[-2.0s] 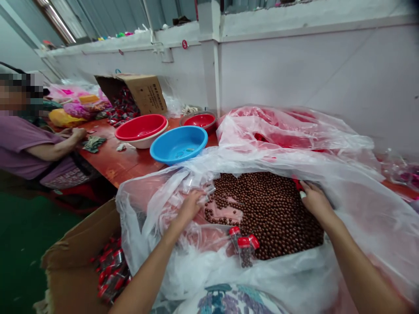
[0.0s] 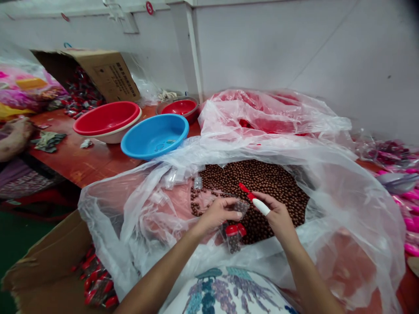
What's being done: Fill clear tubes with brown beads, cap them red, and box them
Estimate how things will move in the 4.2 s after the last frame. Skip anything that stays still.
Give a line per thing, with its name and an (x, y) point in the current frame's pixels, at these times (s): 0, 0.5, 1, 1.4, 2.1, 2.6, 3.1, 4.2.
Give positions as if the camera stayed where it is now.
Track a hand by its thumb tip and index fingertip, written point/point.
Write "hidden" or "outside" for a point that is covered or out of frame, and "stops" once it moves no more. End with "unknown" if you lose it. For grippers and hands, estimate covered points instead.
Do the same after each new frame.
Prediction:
clear plastic tube: (240, 208) (242, 211) (238, 219) (236, 221) (234, 231) (236, 227) (237, 241) (237, 241)
red plastic cap: (247, 192) (238, 198) (238, 205) (236, 208) (235, 218) (239, 215) (234, 228) (234, 228)
left hand: (243, 216)/(247, 206) (247, 219)/(248, 208) (231, 190)/(253, 206) (239, 201)/(249, 207) (238, 212)/(245, 207) (238, 207)/(248, 224) (205, 192)/(213, 184) (217, 198)/(218, 193)
right hand: (255, 203)/(252, 193) (242, 223)/(244, 198) (237, 227)/(239, 205) (239, 230)/(245, 200) (238, 239)/(240, 216) (241, 235)/(241, 211) (244, 263)/(236, 227) (280, 161)/(269, 153)

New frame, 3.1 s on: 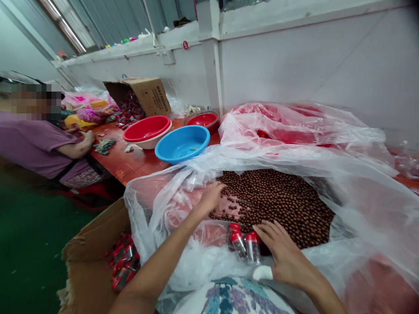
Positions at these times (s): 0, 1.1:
left hand: (222, 194)/(230, 188) (233, 201)/(235, 198)
right hand: (259, 268)/(252, 230) (299, 170)/(288, 162)

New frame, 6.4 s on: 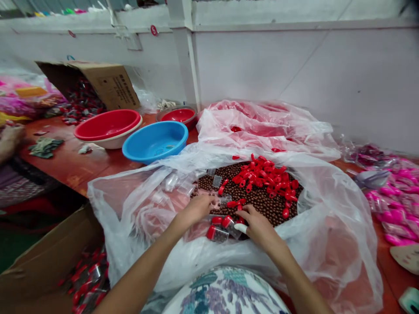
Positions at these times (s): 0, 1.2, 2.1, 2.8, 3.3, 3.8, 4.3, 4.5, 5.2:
clear plastic tube: (217, 181) (217, 181) (217, 181) (217, 181) (216, 181) (227, 208) (248, 213) (251, 211) (246, 207)
red plastic cap: hidden hidden (275, 183) (266, 214) (262, 217) (278, 212) (281, 212) (280, 209) (261, 204)
left hand: (213, 210)/(218, 208) (224, 192)/(227, 186) (232, 191)/(236, 189) (206, 182)/(211, 179) (217, 185)/(215, 180) (226, 212)/(228, 209) (248, 214)/(248, 213) (251, 213)/(251, 211) (245, 210)/(248, 204)
right hand: (243, 222)/(237, 212) (275, 226)/(265, 203) (275, 181)/(274, 182) (269, 212)/(264, 207) (268, 225)/(262, 213) (276, 216)/(279, 204) (283, 211)/(281, 208) (281, 211)/(279, 206) (264, 209)/(261, 197)

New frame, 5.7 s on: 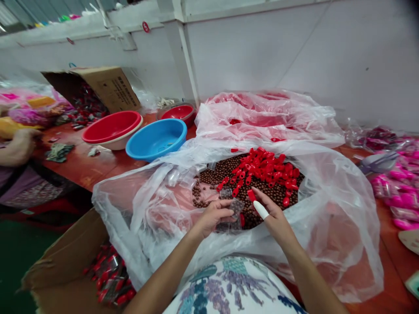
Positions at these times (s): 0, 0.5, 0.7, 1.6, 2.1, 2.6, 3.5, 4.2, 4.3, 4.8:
clear plastic tube: (236, 208) (234, 209) (233, 209) (232, 208) (236, 208) (237, 211) (230, 218) (232, 220) stops
red plastic cap: (252, 196) (251, 199) (247, 196) (233, 193) (238, 192) (235, 195) (232, 202) (230, 205) (229, 208) (225, 205)
left hand: (235, 213)/(239, 202) (231, 213)/(236, 204) (227, 207)/(234, 201) (236, 210)/(238, 200) (235, 211)/(238, 200) (238, 211)/(241, 200) (229, 198)/(235, 193) (232, 200)/(237, 196) (231, 202)/(237, 198) (224, 199)/(236, 199)
right hand: (255, 203)/(253, 188) (254, 207)/(251, 192) (253, 205)/(251, 190) (251, 211)/(240, 196) (249, 206)/(242, 193) (247, 212)/(240, 199) (243, 218)/(245, 204) (243, 223)/(232, 203) (240, 225)/(232, 207) (237, 227)/(230, 205)

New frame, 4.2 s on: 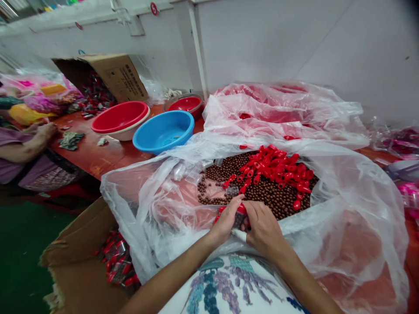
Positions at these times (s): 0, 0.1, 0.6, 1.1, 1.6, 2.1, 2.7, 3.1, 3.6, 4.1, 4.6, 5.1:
clear plastic tube: (239, 220) (239, 222) (238, 221) (237, 232) (243, 221) stops
red plastic cap: (241, 209) (240, 212) (236, 208) (235, 217) (234, 212) (234, 212) (234, 212) (234, 212) (234, 212) hidden hidden hidden
clear plastic tube: (232, 190) (232, 190) (232, 190) (232, 190) (232, 190) (236, 191) (243, 191) (237, 188) (237, 194) (247, 208) (245, 208) (244, 206)
red plastic cap: hidden hidden hidden hidden hidden (257, 178) (259, 180) (259, 201) (260, 202) (256, 199) (250, 199) (250, 197)
left hand: (240, 200)/(245, 196) (240, 202)/(245, 197) (232, 198)/(244, 198) (238, 210)/(246, 207) (233, 196)/(234, 199) (236, 196)/(239, 185) (246, 198)/(246, 189) (242, 196)/(242, 187) (236, 198)/(238, 192) (245, 209)/(248, 204) (245, 207)/(248, 202) (245, 203)/(248, 203)
right hand: (250, 225)/(240, 203) (248, 226)/(240, 207) (245, 228)/(238, 205) (240, 241)/(236, 215) (267, 212)/(251, 199) (265, 193)/(250, 182) (257, 193)/(254, 185) (264, 193)/(263, 186) (265, 207)/(260, 197) (259, 207)/(255, 196) (264, 209)/(250, 197) (271, 211)/(249, 197)

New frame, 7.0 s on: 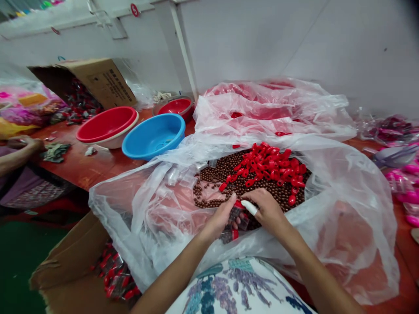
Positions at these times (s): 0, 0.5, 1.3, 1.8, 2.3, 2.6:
clear plastic tube: (235, 214) (235, 210) (233, 216) (232, 220) (237, 230) (237, 236)
red plastic cap: (239, 204) (242, 201) (235, 205) (233, 209) (238, 221) (234, 226)
clear plastic tube: hidden hidden hidden hidden (192, 180) (200, 191)
left hand: (234, 193)/(244, 209) (231, 193)/(244, 197) (233, 199)/(239, 205) (230, 201)/(243, 207) (195, 190)/(198, 179) (200, 196)/(201, 182)
right hand: (252, 204)/(241, 198) (254, 206)/(249, 204) (237, 219)/(234, 199) (234, 223)/(231, 205) (248, 223)/(241, 218) (252, 221)/(231, 219)

